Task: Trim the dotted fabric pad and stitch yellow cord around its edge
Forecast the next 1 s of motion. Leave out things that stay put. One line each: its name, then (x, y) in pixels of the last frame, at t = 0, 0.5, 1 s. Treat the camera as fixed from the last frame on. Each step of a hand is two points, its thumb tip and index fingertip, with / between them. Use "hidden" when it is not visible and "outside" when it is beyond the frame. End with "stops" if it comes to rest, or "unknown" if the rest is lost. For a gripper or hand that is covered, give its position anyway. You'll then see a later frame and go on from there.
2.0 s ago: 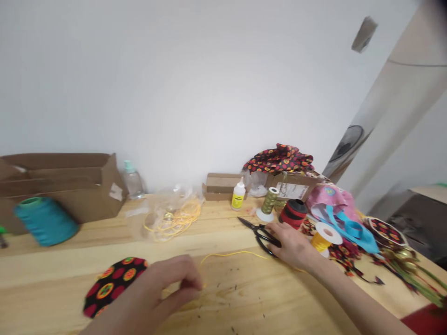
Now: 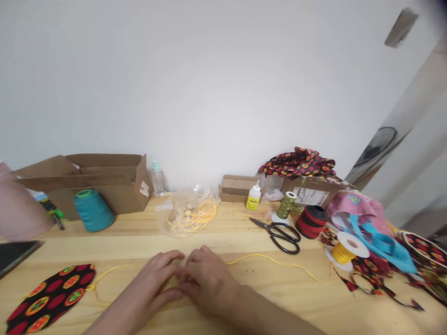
yellow cord: (229, 263) (227, 256) (234, 255)
left hand: (178, 292)/(182, 278) (191, 279)/(182, 287) unknown
right hand: (184, 285)/(183, 284) (286, 267)/(280, 262) (279, 265)/(276, 270)

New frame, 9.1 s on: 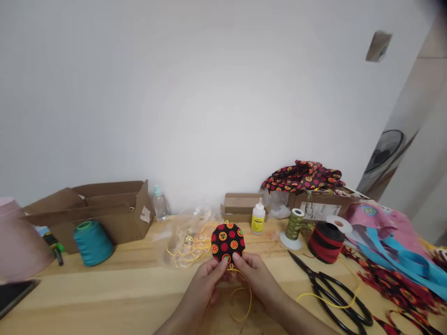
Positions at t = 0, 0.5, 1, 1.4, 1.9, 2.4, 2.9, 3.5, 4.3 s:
dotted black fabric pad: (228, 244) (229, 249) (227, 257) (227, 251) (226, 253) (227, 255) (229, 256) stops
yellow cord: (249, 300) (250, 296) (244, 284) (246, 280) (256, 296) (235, 261) (222, 267) (234, 268) (234, 266)
left hand: (230, 260)/(233, 271) (235, 270)/(229, 288) (230, 267)/(231, 277) (233, 261)/(233, 268) (228, 260)/(229, 266) (228, 262)/(228, 267) (228, 266)/(229, 262) (233, 272)/(236, 268) (231, 269)/(234, 266)
right hand: (234, 255)/(234, 274) (237, 255)/(242, 276) (235, 261)/(233, 279) (239, 254)/(237, 272) (241, 250)/(234, 266) (239, 255)/(234, 271) (237, 255)/(233, 267) (236, 263)/(229, 270) (237, 270)/(229, 275)

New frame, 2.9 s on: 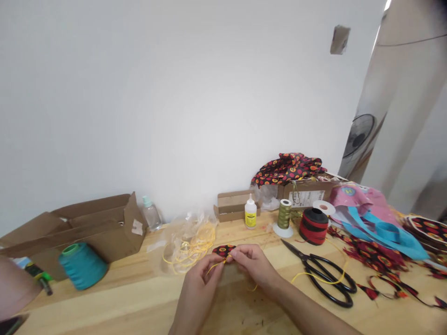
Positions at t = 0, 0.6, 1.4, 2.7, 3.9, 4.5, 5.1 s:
yellow cord: (218, 264) (230, 263) (230, 261) (236, 272) (225, 265) (225, 264) (223, 280)
left hand: (224, 262)/(225, 258) (229, 267)/(233, 263) (227, 264)/(230, 261) (231, 264)/(234, 267) (226, 261)/(225, 263) (225, 263)/(220, 261) (225, 263)/(220, 261)
right hand: (231, 250)/(229, 262) (232, 258)/(226, 265) (233, 264)/(226, 271) (233, 268)/(223, 269) (231, 265)/(225, 269) stops

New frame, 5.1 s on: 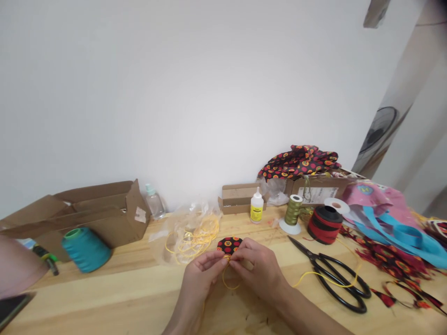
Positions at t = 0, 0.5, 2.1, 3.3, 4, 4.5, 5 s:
yellow cord: (227, 274) (228, 275) (261, 294) (270, 302) (271, 302) (270, 301) (283, 315)
left hand: (229, 258)/(223, 255) (231, 259)/(225, 256) (226, 261)/(222, 256) (233, 263)/(235, 265) (234, 261)/(232, 267) (234, 262)/(236, 266) (236, 265)/(240, 266)
right hand: (235, 261)/(230, 263) (233, 261)/(234, 262) (250, 280)/(254, 281) (241, 247)/(239, 253) (243, 244)/(240, 251) (242, 244)/(239, 251) (234, 257)/(230, 261)

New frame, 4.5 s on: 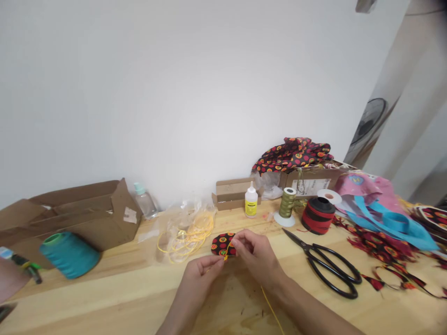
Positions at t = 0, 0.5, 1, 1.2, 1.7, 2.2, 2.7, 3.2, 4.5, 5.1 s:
yellow cord: (265, 295) (277, 308) (277, 312) (279, 314) (279, 314) (278, 309) (277, 310) (260, 289) (223, 259) (241, 287)
left hand: (228, 259)/(231, 262) (230, 261)/(234, 262) (231, 261)/(239, 259) (231, 260)/(239, 255) (230, 259)/(240, 260) (226, 255)/(235, 257) (231, 260)/(241, 263) (222, 255)/(229, 257) (225, 255)/(224, 276) (225, 256)/(233, 258)
right hand: (235, 240)/(233, 247) (228, 253)/(224, 258) (229, 250)/(226, 258) (229, 250)/(226, 257) (229, 251)/(226, 258) (230, 249)/(227, 256) (231, 247)/(229, 255) (231, 241)/(229, 253) (227, 261)/(218, 259) (229, 257)/(222, 261)

